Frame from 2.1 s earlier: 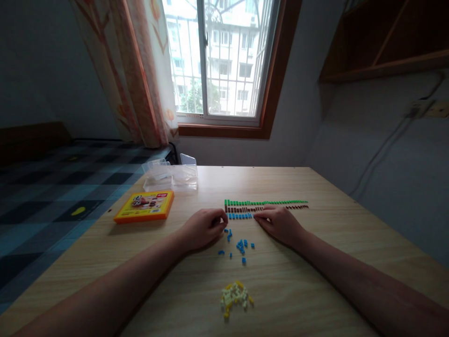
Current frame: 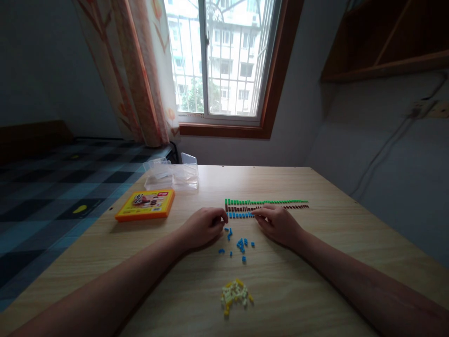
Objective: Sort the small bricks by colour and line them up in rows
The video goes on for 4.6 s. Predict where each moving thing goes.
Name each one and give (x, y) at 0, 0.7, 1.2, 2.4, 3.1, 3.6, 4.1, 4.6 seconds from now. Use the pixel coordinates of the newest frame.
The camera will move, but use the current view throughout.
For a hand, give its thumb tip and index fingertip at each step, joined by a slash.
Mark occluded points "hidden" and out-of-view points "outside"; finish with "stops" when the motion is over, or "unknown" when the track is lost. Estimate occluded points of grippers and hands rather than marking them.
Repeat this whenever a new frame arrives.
small blue brick: (227, 229) (230, 230) (258, 223) (255, 215) stops
right hand: (258, 218)/(251, 218) (244, 243)/(230, 231) (261, 223)/(259, 224) (261, 217)/(254, 217) (261, 217)/(254, 216) (263, 216)/(254, 213) (248, 235)/(237, 227) (245, 232)/(233, 221)

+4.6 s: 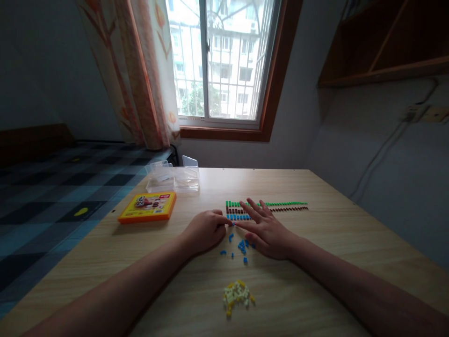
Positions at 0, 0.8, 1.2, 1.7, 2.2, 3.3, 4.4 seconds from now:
small blue brick: (232, 224) (261, 220) (259, 217) (258, 217) (258, 216) hidden (257, 216)
small blue brick: (232, 236) (232, 236) (232, 236) (232, 236) (232, 236) (233, 235) (249, 230)
right hand: (246, 234)/(234, 223) (266, 217)/(260, 220) (266, 214)/(259, 217) (265, 216)/(257, 217) (264, 216)/(258, 218) (251, 238)/(239, 236) (253, 228)/(251, 231)

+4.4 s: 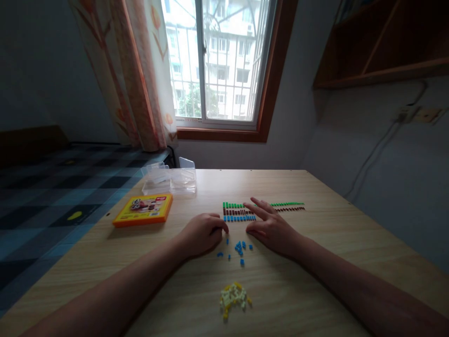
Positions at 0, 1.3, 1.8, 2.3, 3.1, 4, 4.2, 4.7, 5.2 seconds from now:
small blue brick: (247, 232) (258, 225) (258, 219) stops
left hand: (218, 232)/(229, 236) (218, 232)/(229, 236) (218, 232)/(229, 236) (218, 231)/(229, 235) (219, 231)/(230, 235) (225, 241)/(231, 243) (224, 242)/(228, 243) (222, 239)/(224, 240) (224, 235)/(219, 236)
right hand: (251, 230)/(249, 233) (262, 227)/(261, 229) (262, 219)/(259, 222) (262, 219)/(258, 222) (263, 220)/(258, 221) (254, 231)/(249, 235) (254, 232)/(250, 236) (252, 233)/(248, 236) (245, 246)/(236, 241)

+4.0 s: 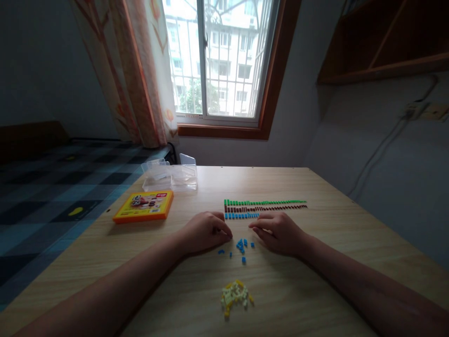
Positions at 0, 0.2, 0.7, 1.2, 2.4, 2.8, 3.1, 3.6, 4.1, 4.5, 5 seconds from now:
small blue brick: (231, 239) (228, 237) (229, 237) (235, 237) (262, 216) stops
left hand: (226, 238)/(231, 240) (225, 239)/(229, 240) (223, 236)/(225, 237) (225, 232)/(220, 233) (224, 232)/(217, 232) (224, 231)/(217, 232) (224, 231)/(217, 232) (224, 232)/(217, 232) (224, 232)/(217, 232) (225, 232)/(218, 232) (223, 246)/(218, 240)
right hand: (256, 229)/(250, 232) (256, 229)/(251, 233) (254, 230)/(249, 233) (246, 243)/(237, 238) (265, 215)/(261, 217) (265, 215)/(260, 217) (265, 215)/(260, 217) (266, 215)/(259, 215) (265, 215)/(259, 217) (266, 214)/(260, 215) (257, 242)/(252, 246)

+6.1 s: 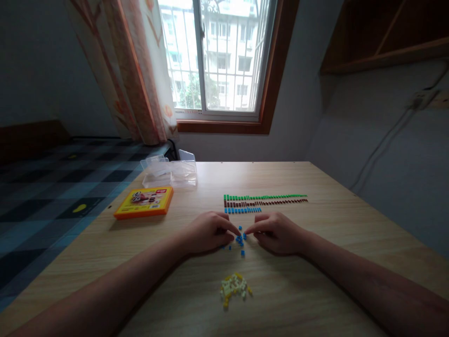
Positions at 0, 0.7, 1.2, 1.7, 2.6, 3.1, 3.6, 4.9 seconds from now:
left hand: (232, 239)/(240, 238) (234, 243)/(237, 243) (232, 241)/(239, 241) (230, 233)/(230, 238) stops
right hand: (257, 235)/(246, 238) (260, 237)/(249, 243) (259, 231)/(245, 234) (271, 209)/(263, 213) (267, 209)/(255, 206) (266, 212)/(254, 203) (265, 215)/(254, 207) (270, 214)/(262, 212)

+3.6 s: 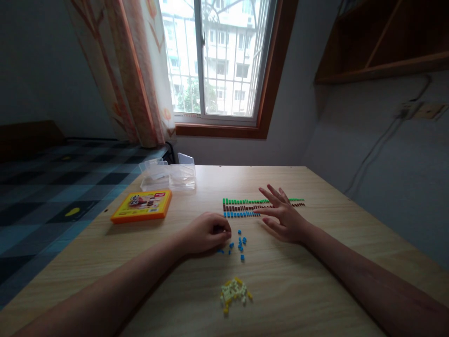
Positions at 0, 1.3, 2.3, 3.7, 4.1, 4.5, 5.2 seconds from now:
small blue brick: (239, 232) (239, 232) (239, 232) (249, 217) stops
right hand: (264, 219)/(254, 212) (269, 218)/(262, 216) (258, 233)/(247, 229) (255, 218)/(250, 219) (256, 216)/(249, 217) stops

